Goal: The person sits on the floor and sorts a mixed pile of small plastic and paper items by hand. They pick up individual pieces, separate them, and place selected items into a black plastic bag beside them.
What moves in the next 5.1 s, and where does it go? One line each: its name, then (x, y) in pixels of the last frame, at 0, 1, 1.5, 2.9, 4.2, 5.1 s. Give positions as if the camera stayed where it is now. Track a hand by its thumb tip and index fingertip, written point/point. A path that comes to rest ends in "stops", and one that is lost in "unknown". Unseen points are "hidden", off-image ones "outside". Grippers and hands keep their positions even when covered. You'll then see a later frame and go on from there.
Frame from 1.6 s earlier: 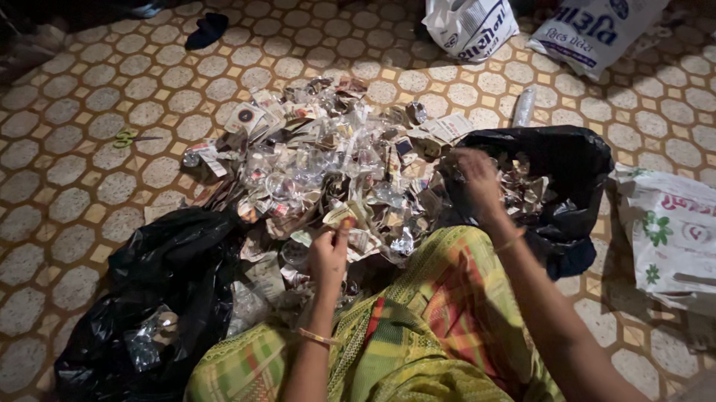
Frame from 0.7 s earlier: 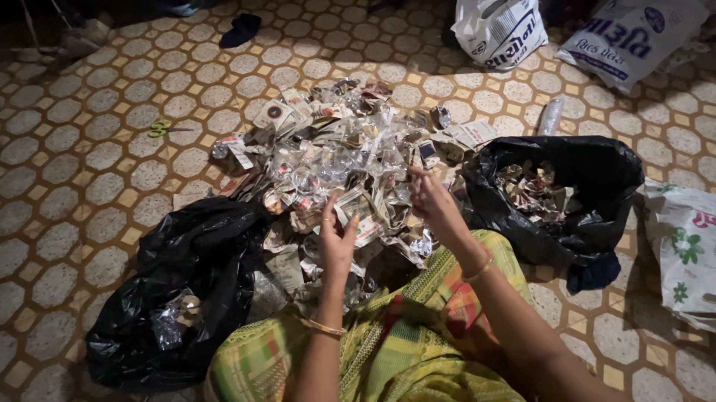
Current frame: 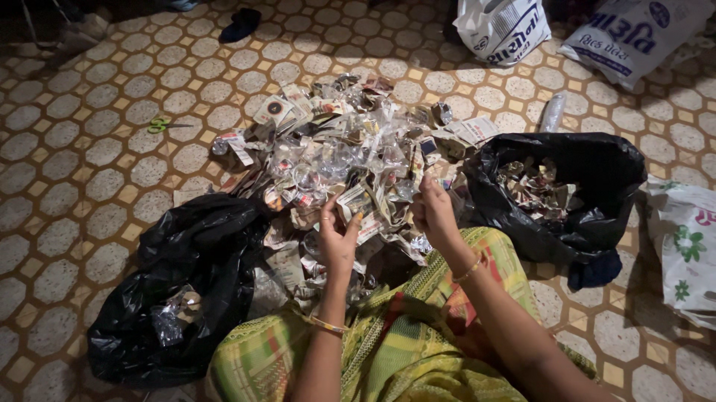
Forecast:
folded newspaper scrap: (355, 204) (368, 206) (386, 199) (406, 210) (521, 189) hidden
left hand: (359, 215)/(339, 195) (370, 218)/(352, 197) (371, 215)/(344, 193) (398, 200)/(407, 191) (390, 191)/(397, 189) (310, 215)/(303, 218)
right hand: (429, 176)/(426, 197) (523, 142)/(521, 140) (398, 193)/(398, 194) (416, 218)/(414, 210) (517, 181)/(505, 183) (441, 164)/(451, 140)

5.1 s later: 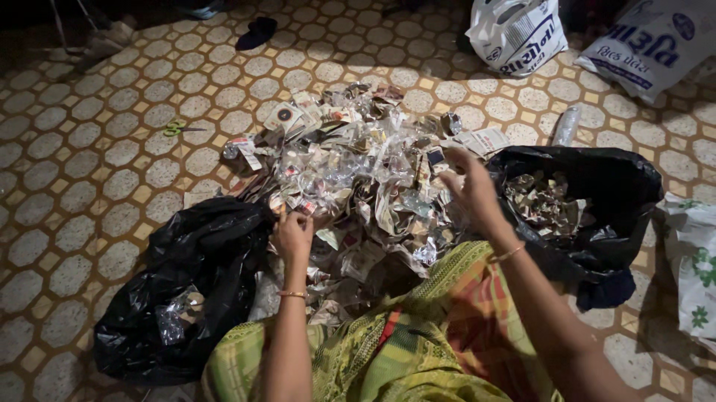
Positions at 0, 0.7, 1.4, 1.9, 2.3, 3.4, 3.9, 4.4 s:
brownish paper scrap: hidden (366, 200) (367, 204) (367, 201) (366, 211) (345, 225) (338, 215) hidden
left hand: (310, 220)/(303, 223) (364, 229)/(361, 216) (345, 221)/(335, 211) (333, 217)/(323, 217) (359, 222)/(336, 203) (339, 215)/(339, 210) (336, 217)/(354, 216) (301, 218)/(330, 200)
right hand: (439, 174)/(450, 150) (361, 216)/(371, 192) (366, 224)/(367, 213) (383, 211)/(381, 213) (380, 219)/(381, 216) (351, 250)/(342, 240) (332, 242)/(329, 215) (335, 267)/(324, 247)

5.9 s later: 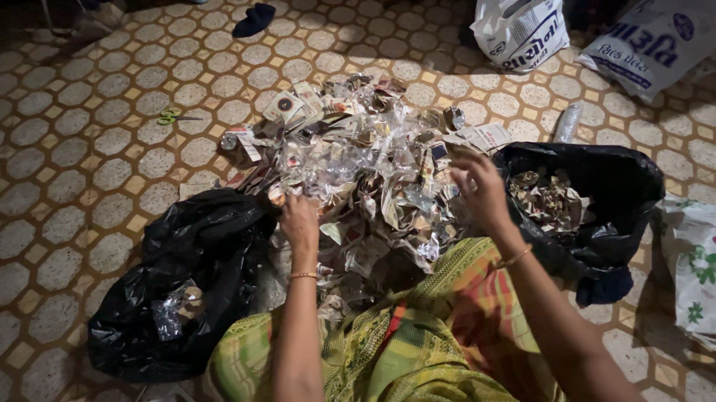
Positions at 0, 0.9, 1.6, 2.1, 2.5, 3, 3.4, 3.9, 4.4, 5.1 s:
small red and white plastic cup: (312, 204) (339, 215) (352, 209) (262, 248) (192, 278) hidden hidden hidden hidden hidden
left hand: (311, 201)/(304, 200) (332, 218)/(340, 202) (333, 221)/(347, 206) (195, 253)/(165, 247) (294, 208)/(292, 200) (302, 200)/(301, 195) stops
right hand: (451, 172)/(451, 169) (346, 226)/(345, 226) (371, 197)/(362, 200) (378, 191)/(373, 193) (342, 184)/(338, 183) (339, 167)/(336, 159) (337, 172)/(333, 167) (323, 174)/(324, 162) (321, 179)/(326, 164) (325, 172)/(328, 163)

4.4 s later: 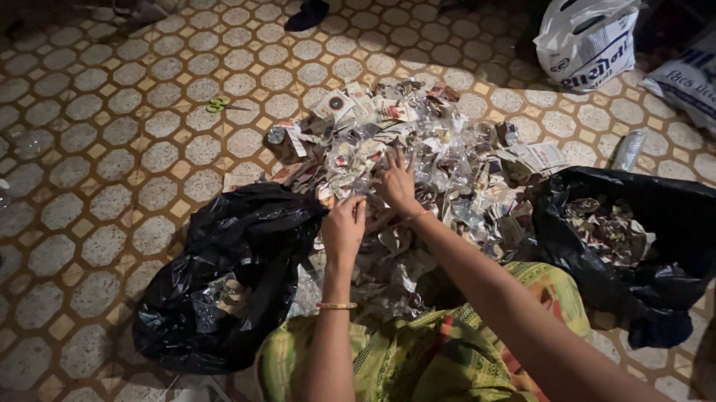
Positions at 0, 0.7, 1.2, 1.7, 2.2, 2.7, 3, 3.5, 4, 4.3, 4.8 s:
small red and white plastic cup: hidden hidden (387, 198) (409, 234) (425, 233) (418, 231) (421, 227) (423, 237) (408, 237) (346, 218) (312, 237)
left hand: (363, 201)/(361, 196) (366, 202)/(365, 196) (380, 205)/(378, 192) (396, 227)/(401, 214) (405, 230)/(407, 221) (397, 230)/(401, 213) (409, 230)/(410, 216) (404, 231)/(411, 216) (397, 227)/(402, 217) (338, 225)/(335, 217) (250, 231)/(237, 219)
right hand: (372, 182)/(377, 167) (374, 175)/(377, 166) (390, 216)/(392, 195) (414, 239)/(415, 224) (434, 226)/(435, 217) (416, 238)/(404, 234) (425, 230)/(409, 226) (420, 232)/(424, 219) (404, 230)/(409, 219) (404, 231)/(399, 213) (411, 197)/(406, 193)

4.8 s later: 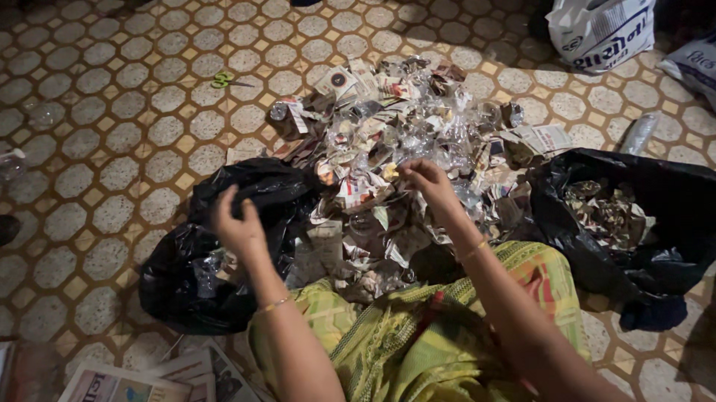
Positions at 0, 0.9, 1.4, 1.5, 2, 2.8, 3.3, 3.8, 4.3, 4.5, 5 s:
small red and white plastic cup: (307, 206) (247, 237) stops
small red and white plastic cup: hidden (345, 126) (382, 177) (387, 180) (391, 194) (388, 193) (402, 201) (395, 207) (378, 217) (384, 211) (384, 200)
left hand: (247, 201)/(235, 189) (344, 171)/(347, 166) (372, 179)/(380, 169) (377, 186)/(382, 172) (386, 202)/(390, 191) (388, 201)/(379, 197) (399, 209)/(391, 201) (390, 201)/(396, 193) (369, 193)/(372, 190) stops
right hand: (406, 173)/(401, 170) (342, 136)/(345, 137) (385, 177)/(379, 182) (389, 187)/(395, 182) (403, 200)/(404, 196) (395, 207)/(400, 197) (404, 197)/(400, 177) (395, 198)/(403, 178) (367, 217)/(362, 213) (373, 212)/(372, 210) (397, 199)/(403, 190)

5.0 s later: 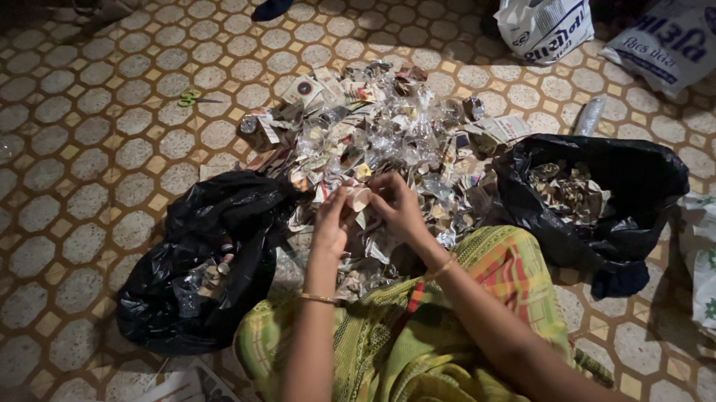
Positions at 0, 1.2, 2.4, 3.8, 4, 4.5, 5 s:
small red and white plastic cup: (358, 198) (233, 246) stops
small red and white plastic cup: hidden (425, 166) (393, 197) (384, 195) (384, 196) (388, 199) (388, 202)
left hand: (341, 193)/(349, 187) (335, 190)/(333, 185) (396, 207)/(381, 198) (350, 191)/(366, 189) (368, 191)/(378, 188) (391, 211)/(387, 188) (388, 210)/(384, 191)
right hand: (371, 195)/(375, 186) (418, 175)/(424, 159) (406, 197)/(400, 201) (400, 200)/(396, 200) (393, 210)/(395, 202) (401, 203)/(394, 206) (395, 201)/(391, 200)

